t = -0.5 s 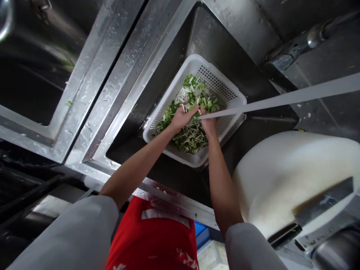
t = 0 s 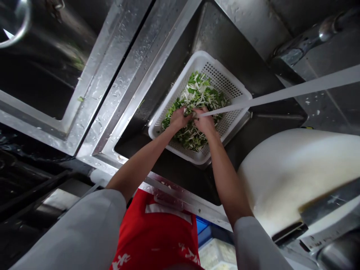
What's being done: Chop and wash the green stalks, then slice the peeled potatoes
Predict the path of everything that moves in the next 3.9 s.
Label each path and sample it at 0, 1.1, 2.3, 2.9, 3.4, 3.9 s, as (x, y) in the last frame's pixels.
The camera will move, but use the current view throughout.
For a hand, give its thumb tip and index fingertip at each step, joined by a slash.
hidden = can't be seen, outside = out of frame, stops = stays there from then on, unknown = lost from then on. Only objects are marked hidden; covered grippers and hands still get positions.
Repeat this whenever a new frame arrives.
chopped green stalks and leaves: (197, 105) (189, 110) stops
small leafy stalk scrap: hidden (183, 122) (183, 120) (116, 130) hidden hidden
left hand: (194, 116)/(190, 110) (189, 124)/(187, 126) (185, 122)/(186, 122) (121, 122)/(122, 124) unknown
right hand: (195, 117)/(192, 111) (192, 119)/(192, 122) (190, 122)/(189, 119) (202, 122)/(204, 121) (183, 126)/(179, 123) (182, 124)/(180, 130)

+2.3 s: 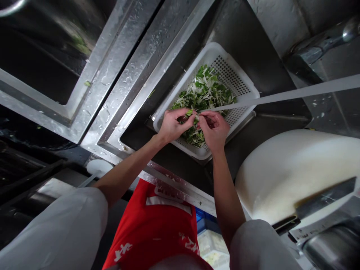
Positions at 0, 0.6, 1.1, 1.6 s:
small leafy stalk scrap: (193, 113) (131, 118) hidden hidden
left hand: (195, 116)/(196, 115) (137, 110)/(135, 112) unknown
right hand: (200, 116)/(198, 113) (208, 117)/(210, 116) (188, 121)/(183, 118) (190, 118)/(187, 124)

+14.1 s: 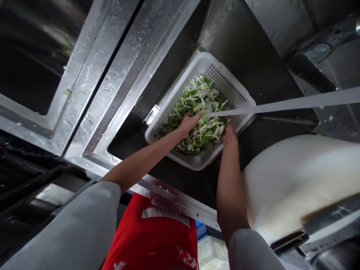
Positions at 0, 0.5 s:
left hand: (201, 111)/(197, 111) (204, 123)/(202, 111)

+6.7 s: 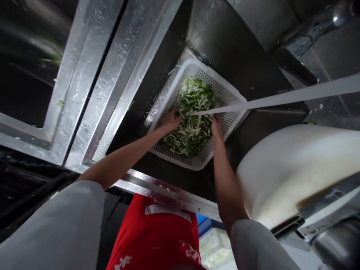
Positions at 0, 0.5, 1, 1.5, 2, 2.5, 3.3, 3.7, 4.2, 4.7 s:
chopped green stalks and leaves: (192, 119) (193, 120) (193, 114) (188, 124) (189, 121) (183, 135) stops
right hand: (204, 115)/(205, 115) (198, 126)/(197, 124) (194, 130)/(190, 129) (199, 111)/(206, 104) (196, 118)/(199, 113) (200, 94)/(197, 92) (200, 124)/(198, 121) (195, 104)/(190, 98) (213, 92)/(205, 93) (203, 122)/(199, 124)

